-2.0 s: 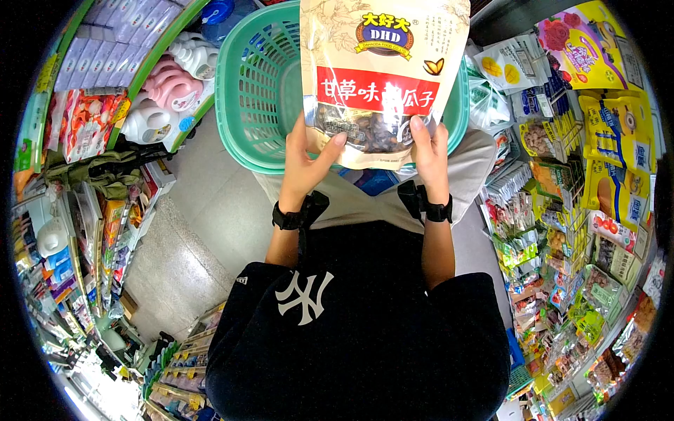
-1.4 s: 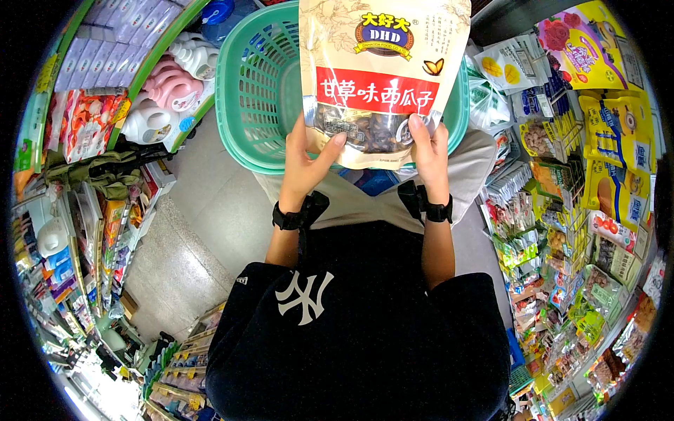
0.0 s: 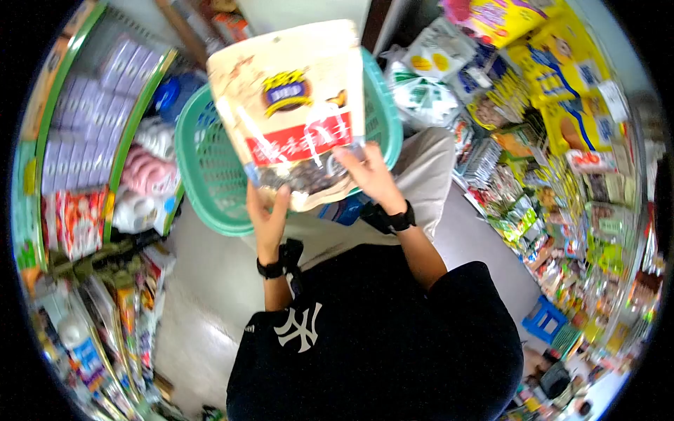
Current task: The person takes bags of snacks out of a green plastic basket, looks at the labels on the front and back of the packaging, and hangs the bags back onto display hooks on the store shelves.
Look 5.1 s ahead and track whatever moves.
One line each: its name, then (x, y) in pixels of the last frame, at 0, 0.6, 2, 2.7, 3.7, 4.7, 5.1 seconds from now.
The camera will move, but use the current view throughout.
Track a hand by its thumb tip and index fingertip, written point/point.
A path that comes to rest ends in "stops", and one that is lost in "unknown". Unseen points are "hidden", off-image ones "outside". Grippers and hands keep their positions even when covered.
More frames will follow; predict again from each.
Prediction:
cream and red DHD watermelon seed bag: (295, 121) (453, 131) (430, 64) (404, 86) (418, 80) (376, 168) (347, 140)
left hand: (284, 183)/(265, 163) (410, 201)/(401, 166) (420, 172)/(386, 128) (293, 158)/(309, 109) (327, 173)/(301, 114) (355, 175)/(305, 135) (309, 161)/(258, 128)
right hand: (336, 150)/(331, 146) (477, 190)/(468, 177) (447, 145)/(463, 97) (446, 150)/(465, 103) (440, 160)/(479, 111) (415, 174)/(443, 117) (400, 198)/(404, 154)

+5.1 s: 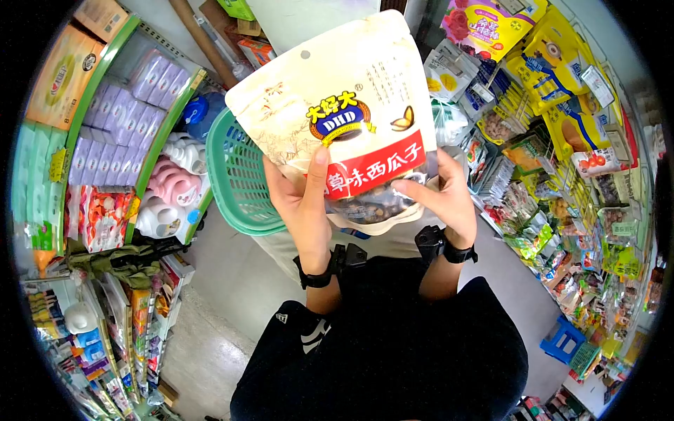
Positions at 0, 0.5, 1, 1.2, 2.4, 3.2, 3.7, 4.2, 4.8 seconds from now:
cream and red DHD watermelon seed bag: (351, 137) (392, 106) (372, 116) (369, 108) (415, 82) (402, 90) (385, 86) (389, 82) (390, 88)
left hand: (319, 150)/(281, 127) (372, 173)/(353, 141) (356, 146)/(345, 132) (340, 144)/(333, 129) (349, 164)/(321, 122) (375, 172)/(343, 126) (364, 169)/(316, 124) (376, 181)/(321, 124) (362, 184)/(311, 140)
right hand: (398, 187)/(401, 152) (428, 151)/(437, 127) (413, 140)/(425, 114) (401, 150)/(433, 109) (459, 136)/(445, 122) (466, 142)/(452, 122) (402, 166)/(436, 111) (406, 168)/(442, 112) (392, 195)/(407, 145)

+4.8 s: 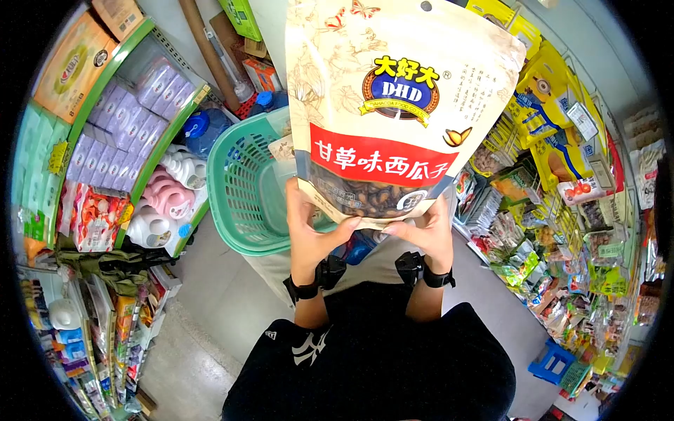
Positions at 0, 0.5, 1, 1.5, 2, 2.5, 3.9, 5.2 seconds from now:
cream and red DHD watermelon seed bag: (390, 128) (393, 130) (396, 131) (398, 125) (394, 121) (385, 116) (386, 128) (398, 139)
left hand: (360, 215)/(315, 172) (362, 216)/(322, 166) (362, 216)/(323, 167) (363, 214)/(325, 167) (363, 214)/(323, 167) (347, 201)/(335, 178) (334, 215)/(333, 185) (397, 238)/(403, 211)
right hand: (386, 226)/(401, 181) (387, 224)/(403, 178) (390, 217)/(403, 181) (390, 217)/(407, 180) (390, 216)/(410, 176) (391, 216)/(421, 163) (380, 244)/(406, 191) (447, 242)/(404, 180)

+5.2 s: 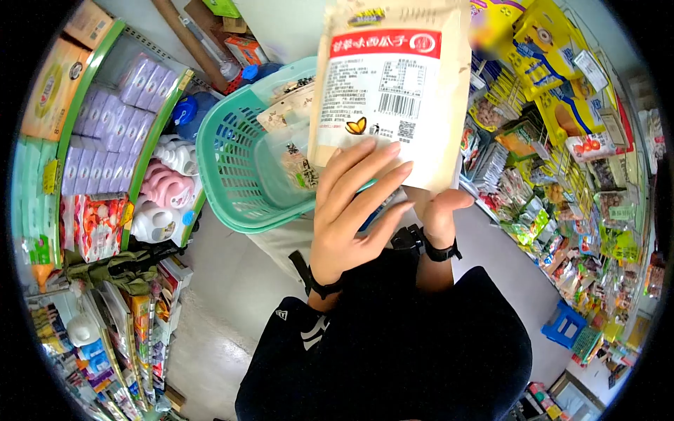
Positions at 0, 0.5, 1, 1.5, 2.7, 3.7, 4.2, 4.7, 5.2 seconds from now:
cream and red DHD watermelon seed bag: (390, 84) (403, 96) (410, 97) (382, 95) (389, 82) (432, 42) outside hidden hidden
left hand: (400, 199)/(404, 165) (369, 171)/(332, 127) (367, 166)/(330, 123) (375, 180)/(304, 135) (363, 159)/(323, 106) (377, 144)/(358, 111) (399, 41)/(417, 28) unknown
right hand: (458, 200)/(403, 133) (468, 215)/(420, 142) (455, 221)/(420, 145) (484, 191)/(454, 135) (478, 199)/(431, 131) (429, 136)/(446, 89) (518, 71)/(527, 36) unknown

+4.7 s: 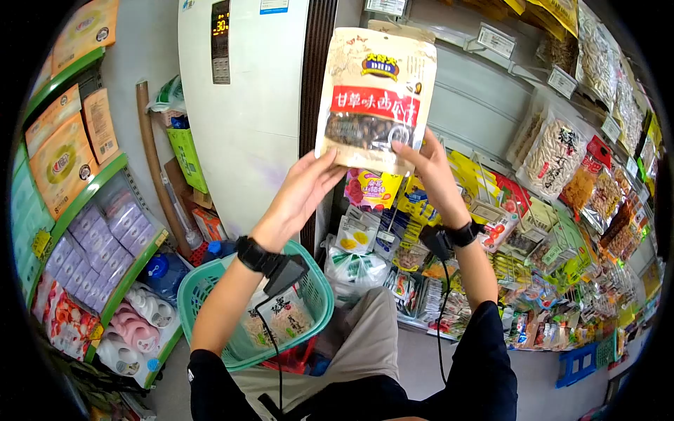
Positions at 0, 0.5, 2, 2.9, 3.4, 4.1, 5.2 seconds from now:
cream and red DHD watermelon seed bag: (376, 100) (380, 76) (383, 75) (386, 72) stops
left hand: (330, 148)/(343, 146) (340, 117)/(353, 119) unknown
right hand: (398, 143)/(400, 126) (404, 112)/(405, 95) (399, 106)/(402, 94) (397, 101)/(398, 93) (394, 94)/(399, 89) (392, 92)/(395, 88) (397, 97)/(402, 97)

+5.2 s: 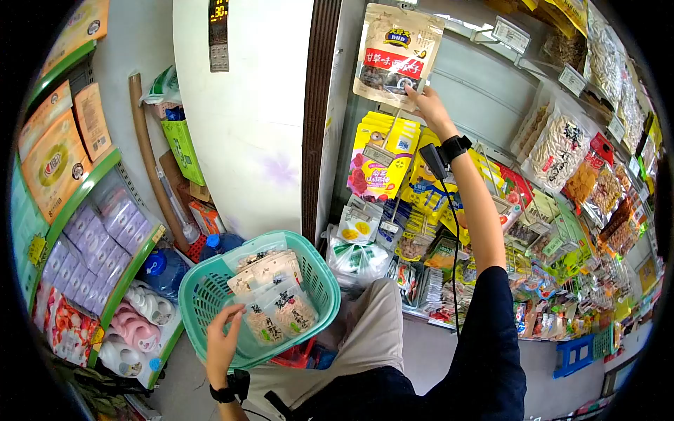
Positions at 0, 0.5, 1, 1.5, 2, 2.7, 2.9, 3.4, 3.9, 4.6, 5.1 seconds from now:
clear bag of pale seeds with black lettering: (291, 307) (291, 307) (291, 307) (291, 307) (291, 307) (293, 313) (291, 315) (263, 307) (226, 257) (197, 163) (194, 165)
left hand: (240, 313)/(242, 306) (249, 323)/(250, 316) (257, 332)/(257, 325) (244, 328)/(242, 321) (248, 329)/(244, 324) (248, 329)/(243, 325) (248, 328)/(243, 324) (253, 326)/(238, 319) (216, 289)/(202, 270) (174, 188)/(170, 179) (173, 185)/(169, 170)
right hand: (405, 86)/(409, 86) (405, 76)/(421, 68) (350, 126)/(354, 96) (284, 268)/(280, 258) (278, 285)/(279, 278) (291, 295)/(286, 290) (286, 303)/(285, 296) (255, 286)/(258, 288) (240, 194)/(225, 197) (211, 189)/(210, 180) (205, 176)/(205, 166)

